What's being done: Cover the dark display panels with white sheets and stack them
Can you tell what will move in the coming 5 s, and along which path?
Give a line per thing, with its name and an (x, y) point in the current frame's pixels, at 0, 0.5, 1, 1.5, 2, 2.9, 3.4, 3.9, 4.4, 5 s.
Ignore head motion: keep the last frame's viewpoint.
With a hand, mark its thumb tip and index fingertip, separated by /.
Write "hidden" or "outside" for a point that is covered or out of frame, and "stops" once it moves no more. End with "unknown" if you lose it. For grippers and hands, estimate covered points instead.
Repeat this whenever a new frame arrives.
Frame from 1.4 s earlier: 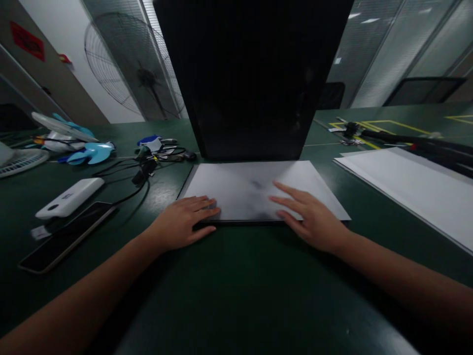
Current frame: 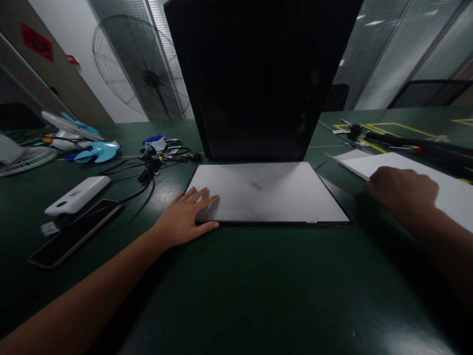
translucent white sheet: (414, 182) (288, 197) (269, 194) (263, 194) (257, 192) (261, 193) (261, 193) hidden hidden hidden
opaque bright white sheet: hidden (422, 191) (422, 191) (422, 191) (422, 191) (432, 191) (354, 209) (275, 196) (267, 190) (260, 193)
left hand: (218, 225)/(218, 197) (217, 223)/(212, 184) (214, 215)/(211, 194) (217, 229)/(217, 199) (213, 220)/(213, 200) (217, 223)/(213, 200) (217, 223)/(211, 183) (216, 230)/(219, 198) (209, 223)/(216, 201) (215, 222)/(213, 196)
right hand: (368, 182)/(373, 185) (279, 236)/(266, 217) (297, 203)/(301, 187) (290, 209)/(293, 193) (299, 202)/(296, 186) (371, 175)/(373, 182) (303, 220)/(298, 222) (280, 244)/(257, 227) (323, 185)/(332, 179) (317, 191)/(323, 185)

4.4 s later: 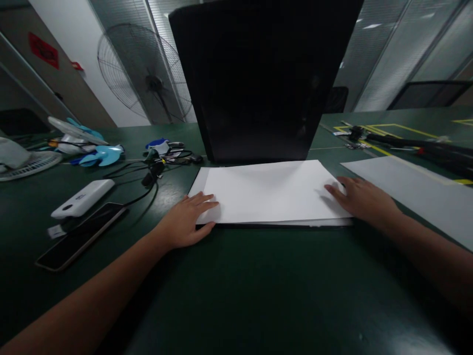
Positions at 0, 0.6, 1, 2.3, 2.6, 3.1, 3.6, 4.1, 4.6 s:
translucent white sheet: (421, 193) (421, 193) (421, 193) (285, 203) (297, 193) (283, 194) (265, 194) stops
left hand: (213, 225)/(219, 204) (219, 225)/(216, 198) (219, 227)/(214, 199) (219, 223)/(217, 197) (216, 219)/(215, 195) (218, 223)/(213, 201) (212, 213)/(206, 200) (208, 208)/(205, 200) (216, 218)/(215, 196)
right hand: (325, 187)/(334, 181) (320, 192)/(325, 186) (337, 185)/(336, 177) (287, 238)/(268, 215) (286, 229)/(278, 208) (288, 225)/(281, 204) (305, 198)/(310, 187) (307, 199)/(311, 188) (294, 232)/(284, 201)

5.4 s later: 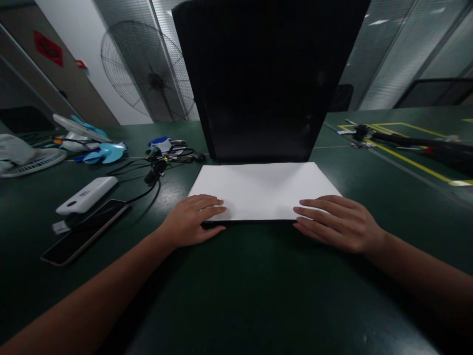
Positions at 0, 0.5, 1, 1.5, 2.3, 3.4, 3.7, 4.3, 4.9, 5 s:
dark glossy display panel: hidden (261, 208) (264, 211) (264, 211) (264, 211) outside outside outside (277, 206) (273, 202)
translucent white sheet: (265, 191) (263, 185) (263, 188) (263, 188) (263, 188) outside outside (417, 180) stops
left hand: (222, 227)/(226, 210) (215, 215)/(220, 211) (217, 217)/(220, 218) (217, 217)/(221, 218) (216, 218)/(220, 218) (386, 192)/(386, 190) (419, 172)/(420, 172) (340, 250)/(344, 244) (211, 192)/(213, 186) (207, 179)/(208, 173)
right hand: (305, 227)/(300, 223) (311, 220)/(304, 216) (310, 215)/(306, 212) stops

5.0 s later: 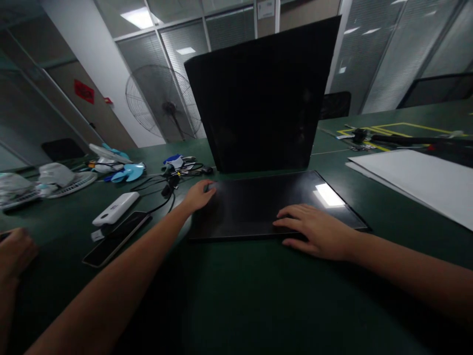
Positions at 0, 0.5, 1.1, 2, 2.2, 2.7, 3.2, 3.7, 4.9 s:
left hand: (215, 189)/(216, 183) (222, 184)/(220, 181) (224, 185)/(224, 183) (256, 242)/(262, 215) (255, 241)/(260, 221) (254, 240)/(255, 235) (260, 250)/(262, 233) (259, 251)/(260, 234) (258, 255)/(256, 228)
right hand: (286, 244)/(273, 227) (272, 236)/(258, 219) (277, 241)/(265, 239) (277, 240)/(266, 231) (279, 238)/(265, 232) (284, 241)/(275, 237) (277, 184)/(277, 180) (272, 180)/(271, 177) (260, 171)/(268, 176)

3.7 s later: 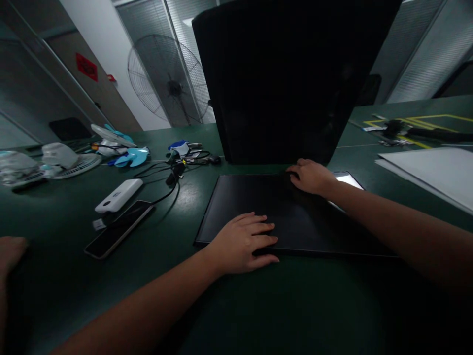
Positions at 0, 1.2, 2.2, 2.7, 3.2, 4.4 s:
translucent white sheet: (440, 173) (440, 173) (440, 173) (440, 173) (440, 173) (362, 226)
left hand: (278, 263)/(277, 241) (275, 268)/(272, 233) (277, 277)/(277, 239) (277, 271)/(268, 243) (273, 266)/(277, 230) (279, 259)/(293, 227)
right hand: (290, 176)/(287, 172) (276, 165)/(284, 171) (260, 177)/(266, 172) (239, 177)/(246, 172) (267, 182)/(266, 169) (297, 244)/(294, 241)

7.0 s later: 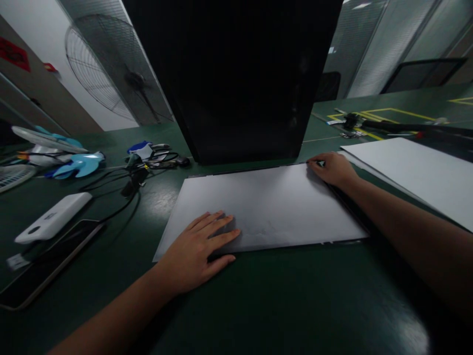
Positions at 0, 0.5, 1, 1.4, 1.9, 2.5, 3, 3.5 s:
translucent white sheet: (257, 208) (257, 208) (257, 208) (261, 210) (262, 212) (267, 207) (264, 241) (272, 244)
left hand: (230, 258)/(240, 232) (229, 257)/(241, 232) (230, 256)/(241, 232) (230, 258)/(242, 234) (232, 260)/(242, 236) (231, 261)/(239, 233) (224, 261)/(237, 244) (228, 262)/(239, 251)
right hand: (311, 163)/(309, 164) (311, 161)/(319, 165) (308, 165)/(306, 162) (311, 160)/(313, 166) (315, 156)/(321, 165) (320, 145)/(325, 151) unknown

